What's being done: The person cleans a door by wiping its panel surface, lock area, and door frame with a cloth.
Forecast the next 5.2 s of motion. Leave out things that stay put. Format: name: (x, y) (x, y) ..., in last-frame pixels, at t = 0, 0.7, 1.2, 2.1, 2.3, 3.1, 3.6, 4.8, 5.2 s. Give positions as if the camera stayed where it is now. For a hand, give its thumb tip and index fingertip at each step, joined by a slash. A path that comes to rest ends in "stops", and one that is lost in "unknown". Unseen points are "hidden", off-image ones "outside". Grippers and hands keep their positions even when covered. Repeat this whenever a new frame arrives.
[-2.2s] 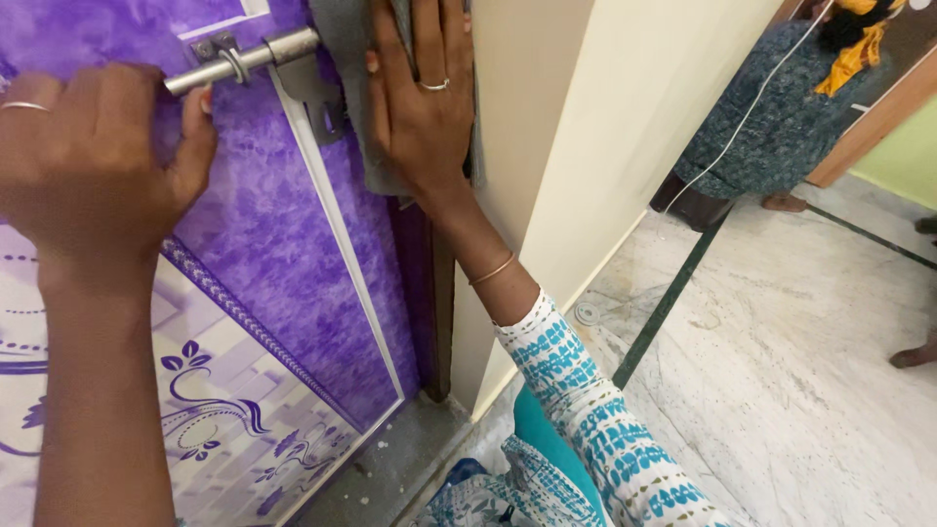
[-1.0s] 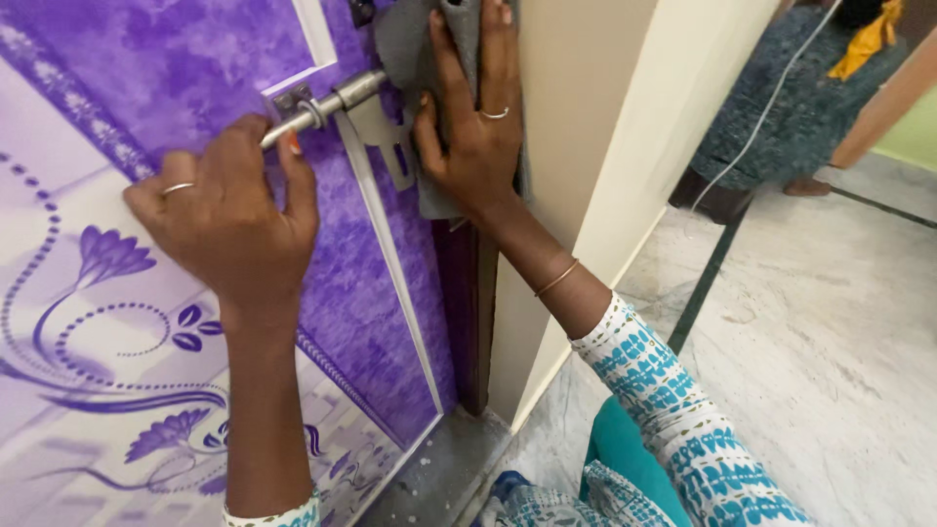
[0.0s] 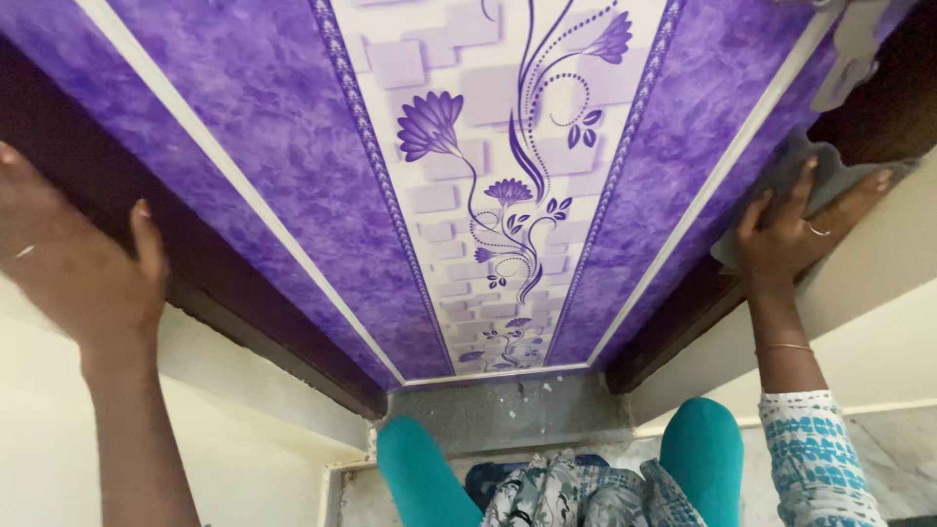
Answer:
grey cleaning cloth: (802, 202) (795, 201) (757, 228) (685, 280) (553, 277) (115, 168) outside outside (21, 250)
left hand: (127, 216)/(9, 183) (154, 234)/(34, 201) (149, 233)/(47, 207) (145, 239)/(41, 212) (138, 239)/(35, 211) (57, 291)/outside outside outside outside

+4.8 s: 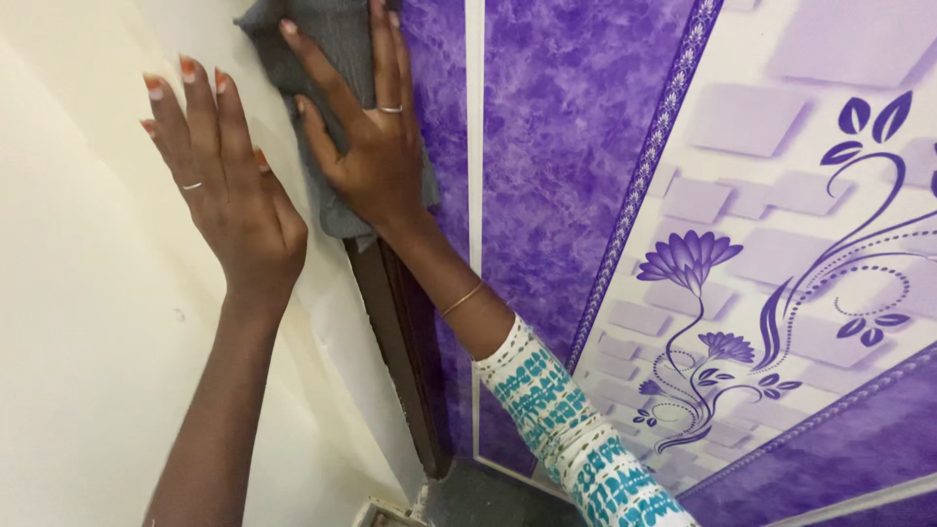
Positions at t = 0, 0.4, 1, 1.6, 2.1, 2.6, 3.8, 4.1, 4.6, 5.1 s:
grey cleaning cloth: (348, 114) (370, 205) (399, 324) (364, 160) (422, 350) (392, 268) (364, 166) (401, 313) (397, 298) (347, 106)
left hand: (244, 155)/(224, 86) (241, 162)/(223, 83) (245, 148)/(284, 79) (248, 162)/(271, 89) (255, 160)/(299, 93) (254, 168)/(298, 90) (284, 160)/(289, 101) (277, 154)/(302, 93) (318, 153)/(301, 94) (336, 197)/(284, 108)
right hand: (302, 94)/(299, 50) (332, 207)/(330, 168) (383, 325)/(376, 298) (318, 158)/(320, 120) (390, 356)/(384, 330) (377, 271)/(363, 241) (323, 169)/(320, 120) (371, 314)/(369, 291) (375, 300)/(366, 270) (291, 111)/(286, 48)

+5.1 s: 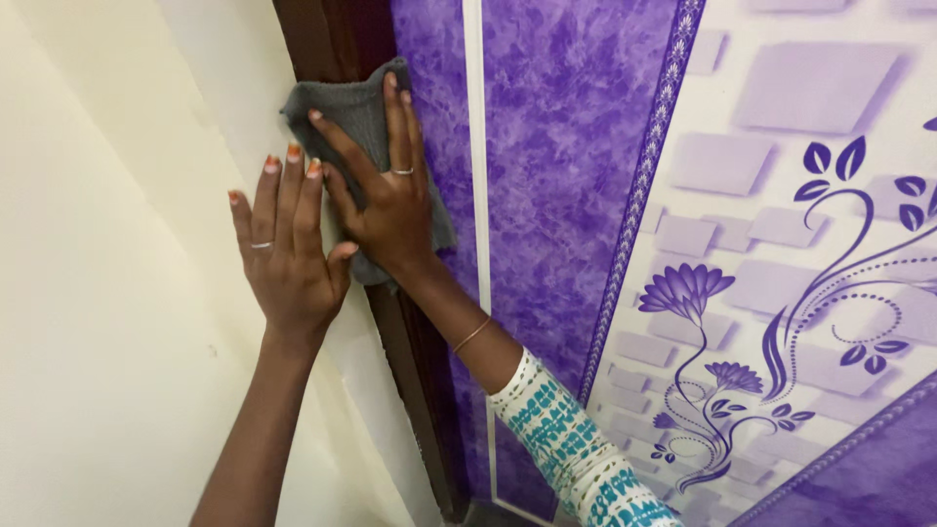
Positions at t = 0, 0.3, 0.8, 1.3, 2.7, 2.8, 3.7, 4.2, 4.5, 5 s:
grey cleaning cloth: (369, 164) (371, 172) (414, 352) (409, 340) (420, 422) (422, 421) (355, 170) (362, 196) (394, 321) (412, 393)
left hand: (356, 241)/(316, 167) (347, 244)/(311, 170) (352, 231)/(321, 163) (347, 222)/(323, 159) (323, 219)/(307, 169) (323, 218)/(307, 168) (313, 217)/(296, 176) (297, 217)/(295, 174) (293, 216)/(300, 171) (300, 205)/(309, 168)
right hand: (321, 167)/(320, 119) (324, 170)/(323, 125) (382, 350)/(377, 327) (389, 343)/(376, 313) (406, 420)/(393, 398) (413, 421)/(397, 396) (323, 160)/(337, 113) (330, 192)/(333, 147) (372, 317)/(370, 293) (397, 397)/(391, 369)

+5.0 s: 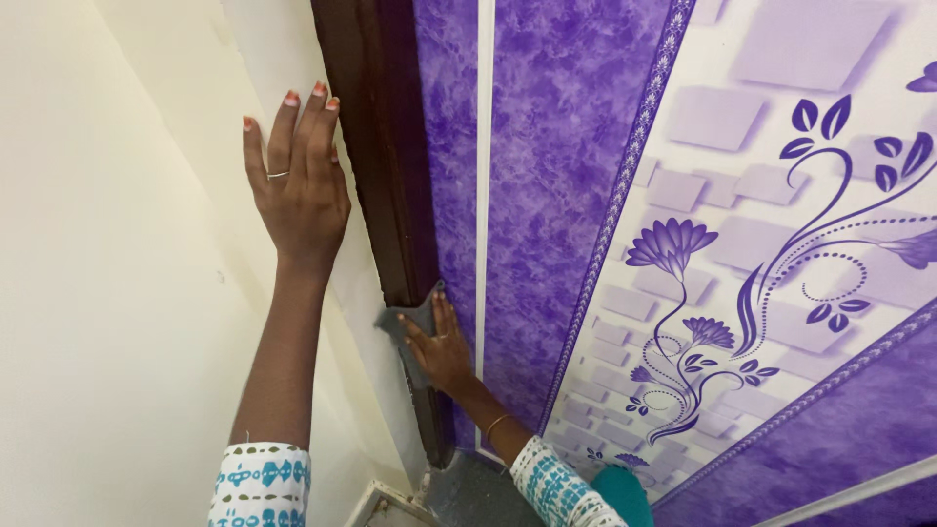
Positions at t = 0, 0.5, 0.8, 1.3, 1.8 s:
grey cleaning cloth: (420, 334) (363, 101) (379, 132) (410, 302) (396, 249)
left hand: (321, 140)/(331, 102) (342, 155)/(323, 110) (330, 155)/(325, 119) (311, 153)/(326, 112) (298, 151)/(318, 109)
right hand: (406, 337)/(401, 311) (334, 98)/(333, 46) (341, 127)/(346, 74) (385, 299)/(386, 275) (373, 255)/(371, 218)

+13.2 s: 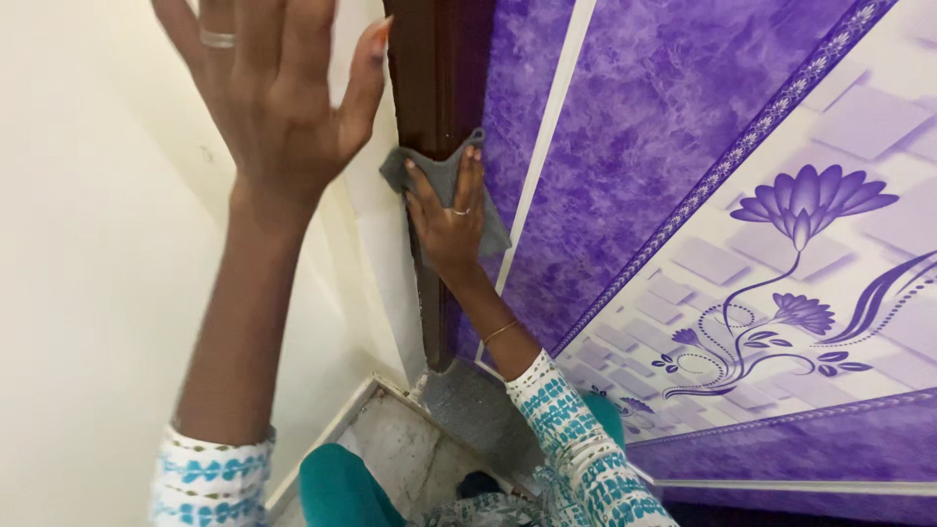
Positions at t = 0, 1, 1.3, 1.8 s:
grey cleaning cloth: (447, 198) (429, 74) (437, 202) (424, 62)
right hand: (413, 193)/(415, 164) (378, 61)/(397, 4) (399, 190)/(403, 161) (376, 67)/(378, 4)

